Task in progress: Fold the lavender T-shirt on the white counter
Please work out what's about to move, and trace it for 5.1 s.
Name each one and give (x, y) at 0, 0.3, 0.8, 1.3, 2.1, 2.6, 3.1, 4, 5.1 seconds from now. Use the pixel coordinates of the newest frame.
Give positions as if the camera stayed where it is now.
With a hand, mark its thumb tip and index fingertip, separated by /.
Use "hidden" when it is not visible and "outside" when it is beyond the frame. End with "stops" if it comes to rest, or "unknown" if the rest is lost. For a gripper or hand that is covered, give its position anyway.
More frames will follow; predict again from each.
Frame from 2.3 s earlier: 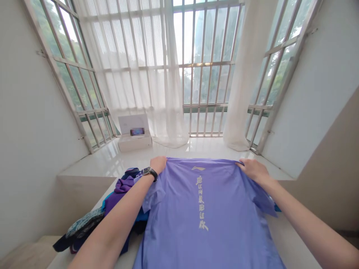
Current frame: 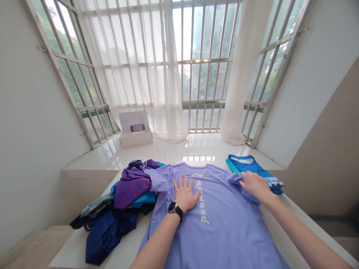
left hand: (200, 191)/(192, 179) (210, 182)/(204, 177) (226, 185)/(225, 178) (228, 186)/(225, 177) stops
right hand: (240, 179)/(242, 181) (239, 172)/(244, 176) (232, 183)/(236, 183) (225, 180)/(232, 186) (255, 168)/(259, 169) (226, 167)/(226, 161) (240, 201)/(241, 198) (218, 184)/(219, 184) (225, 177)/(223, 179)

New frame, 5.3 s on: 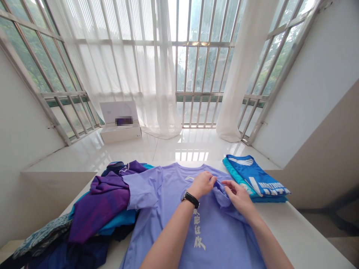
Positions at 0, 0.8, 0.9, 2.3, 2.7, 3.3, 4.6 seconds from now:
left hand: (216, 177)/(215, 184) (213, 184)/(214, 175) (211, 183)/(214, 176) (206, 176)/(209, 175) (212, 180)/(212, 178) (209, 183)/(213, 175) (207, 179)/(207, 173)
right hand: (224, 186)/(221, 183) (226, 184)/(226, 181) (226, 184)/(227, 180) (211, 194)/(210, 189) (210, 199)/(207, 196) (223, 181)/(218, 177) (224, 181)/(221, 180)

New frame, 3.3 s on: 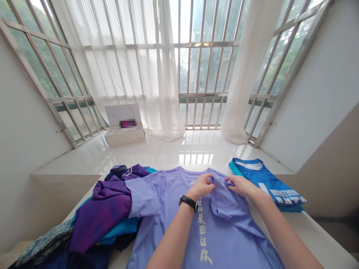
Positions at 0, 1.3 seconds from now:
left hand: (215, 188)/(219, 180) (212, 184)/(212, 177)

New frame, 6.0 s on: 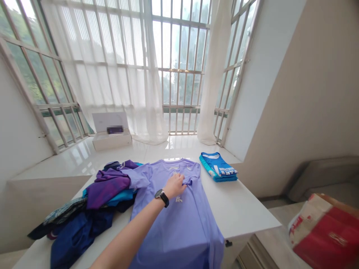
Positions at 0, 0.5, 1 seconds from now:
lavender T-shirt: (178, 202) (180, 201) (181, 193)
left hand: (186, 185)/(184, 180) (178, 188)/(173, 177) (179, 180)/(173, 172)

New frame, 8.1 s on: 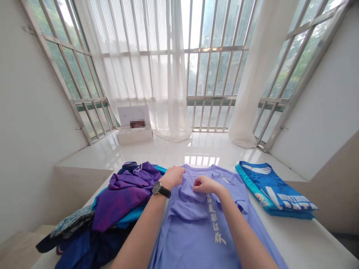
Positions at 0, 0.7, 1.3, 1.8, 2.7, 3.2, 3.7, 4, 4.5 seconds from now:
left hand: (182, 177)/(186, 175) (178, 171)/(176, 173) (174, 171)/(173, 171) (191, 220)/(189, 207) (194, 214)/(192, 213) (198, 218)/(198, 209) (200, 220)/(204, 209) (200, 225)/(201, 204) (200, 227)/(195, 199)
right hand: (194, 191)/(196, 190) (193, 178)/(197, 180) (196, 180)/(198, 181) (195, 179)/(198, 181) (194, 180)/(197, 183) (196, 179)/(198, 181) (197, 179)/(198, 180) (198, 179)/(199, 180) (197, 167)/(197, 166)

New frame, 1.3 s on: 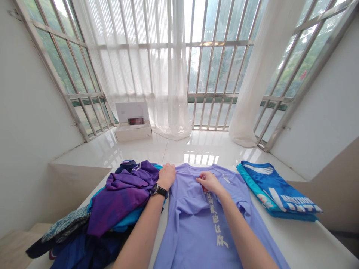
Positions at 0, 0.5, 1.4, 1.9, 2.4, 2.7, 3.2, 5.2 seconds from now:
lavender T-shirt: (220, 240) (219, 239) (219, 240) (219, 239) (219, 239) (219, 239) (219, 241) (217, 250)
left hand: (174, 170)/(173, 170) (192, 222)/(190, 208) (196, 216)/(193, 214) (200, 220)/(199, 211) (202, 222)/(206, 210) (202, 227)/(203, 204) (202, 229)/(196, 200) unknown
right hand: (196, 179)/(199, 181) (196, 178)/(199, 180) (195, 179)/(198, 182) (197, 178)/(199, 181) (198, 178)/(199, 179) (199, 178)/(200, 180) (199, 166)/(198, 166) (202, 214)/(196, 207)

